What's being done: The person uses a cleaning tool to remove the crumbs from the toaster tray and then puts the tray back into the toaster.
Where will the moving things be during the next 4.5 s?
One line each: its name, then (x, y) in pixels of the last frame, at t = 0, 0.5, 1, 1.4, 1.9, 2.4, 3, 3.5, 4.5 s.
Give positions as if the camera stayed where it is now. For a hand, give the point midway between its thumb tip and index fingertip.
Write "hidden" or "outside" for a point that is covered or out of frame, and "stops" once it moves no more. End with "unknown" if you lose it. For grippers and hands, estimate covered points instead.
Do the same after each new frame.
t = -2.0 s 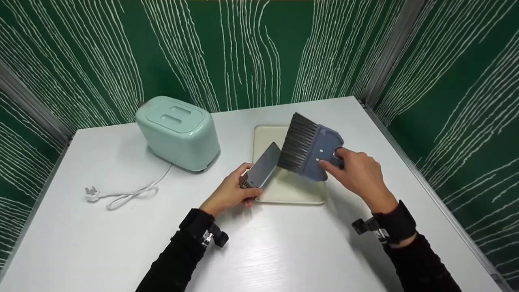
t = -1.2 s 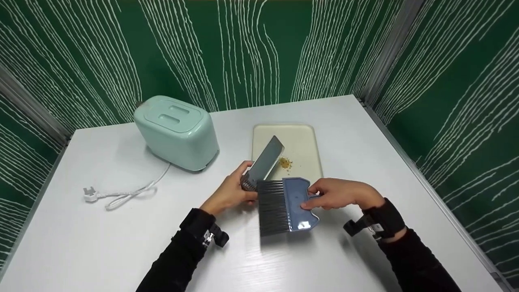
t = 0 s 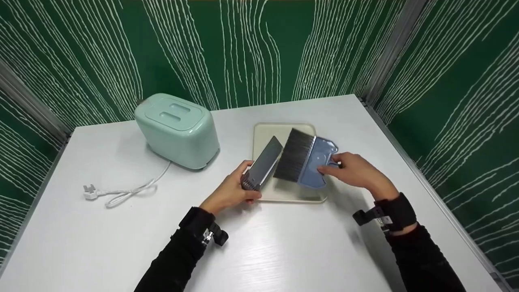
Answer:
blue hand brush with black bristles: (311, 160) (306, 141) (314, 138) (310, 137) (312, 135) (308, 142) (316, 150) (297, 195) (308, 177)
right hand: (335, 169) (330, 155) (338, 153) (335, 152) (339, 150) (336, 154) (344, 161) (331, 193) (337, 180)

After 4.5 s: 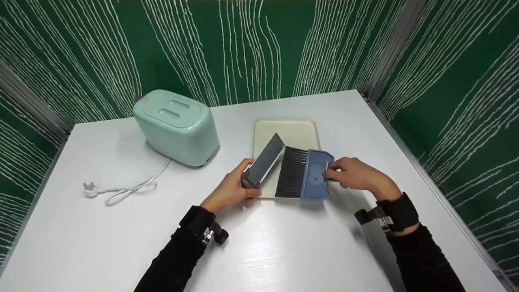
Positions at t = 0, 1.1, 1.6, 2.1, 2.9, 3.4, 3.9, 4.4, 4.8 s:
blue hand brush with black bristles: (309, 174) (308, 173) (306, 184) (309, 172) (305, 183) (303, 192) (303, 185) (310, 177) (293, 181)
right hand: (338, 177) (337, 175) (338, 184) (337, 175) (337, 184) (336, 189) (336, 184) (339, 180) (327, 181)

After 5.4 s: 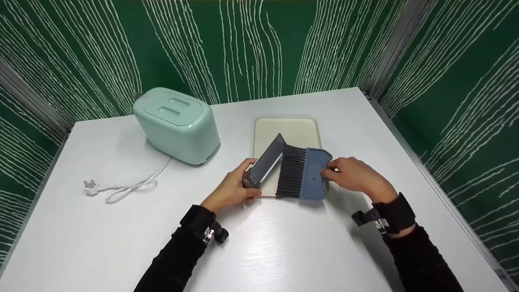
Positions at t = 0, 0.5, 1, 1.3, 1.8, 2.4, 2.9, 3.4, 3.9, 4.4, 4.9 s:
blue hand brush with black bristles: (307, 173) (302, 170) (309, 178) (304, 184) (305, 176) (313, 160) (318, 139) (325, 129) (321, 137) (311, 165) (302, 173)
right hand: (337, 174) (333, 173) (338, 179) (337, 183) (333, 177) (344, 164) (347, 151) (351, 144) (350, 149) (342, 167) (332, 175)

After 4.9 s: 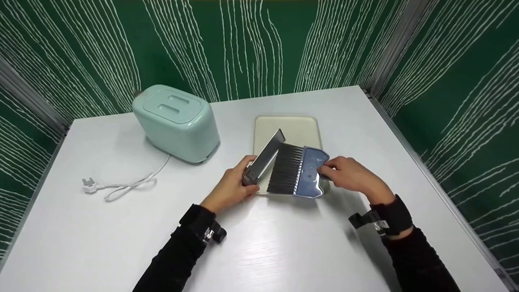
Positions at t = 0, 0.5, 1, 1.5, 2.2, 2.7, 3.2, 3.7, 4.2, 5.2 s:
blue hand brush with black bristles: (302, 171) (308, 168) (306, 169) (306, 168) (306, 168) (309, 171) (319, 155) (337, 141) (353, 143) (355, 149)
right hand: (333, 174) (340, 171) (337, 172) (338, 172) (337, 171) (341, 173) (350, 162) (366, 152) (378, 154) (383, 158)

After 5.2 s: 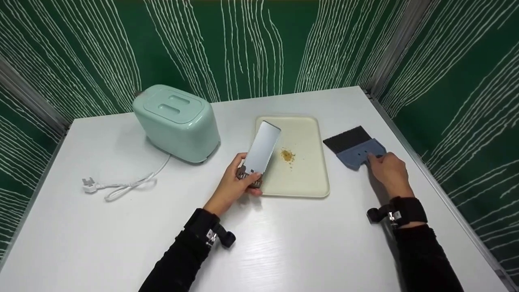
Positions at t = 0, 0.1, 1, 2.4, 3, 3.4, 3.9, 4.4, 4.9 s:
gray metal toaster crumb tray: (261, 150) (261, 150) (255, 146) (259, 140) (244, 156) (233, 166) (229, 170) (227, 166) (226, 163)
left hand: (269, 164) (269, 164) (268, 160) (261, 152) (222, 122) (208, 114) (207, 119) stops
right hand: (384, 159) (384, 160) (339, 151) (268, 154) (264, 170) (257, 176) (253, 176) (247, 171) (248, 166)

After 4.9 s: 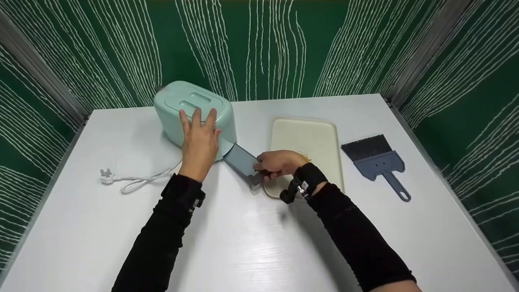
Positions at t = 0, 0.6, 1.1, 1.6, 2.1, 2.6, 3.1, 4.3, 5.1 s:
gray metal toaster crumb tray: (242, 164) (244, 163) (239, 161) (239, 159) (237, 156) (234, 155) (232, 155) (234, 156) (240, 162)
right hand: (264, 168) (266, 167) (259, 165) (259, 162) (255, 157) (251, 155) (246, 157) (251, 161) (263, 163)

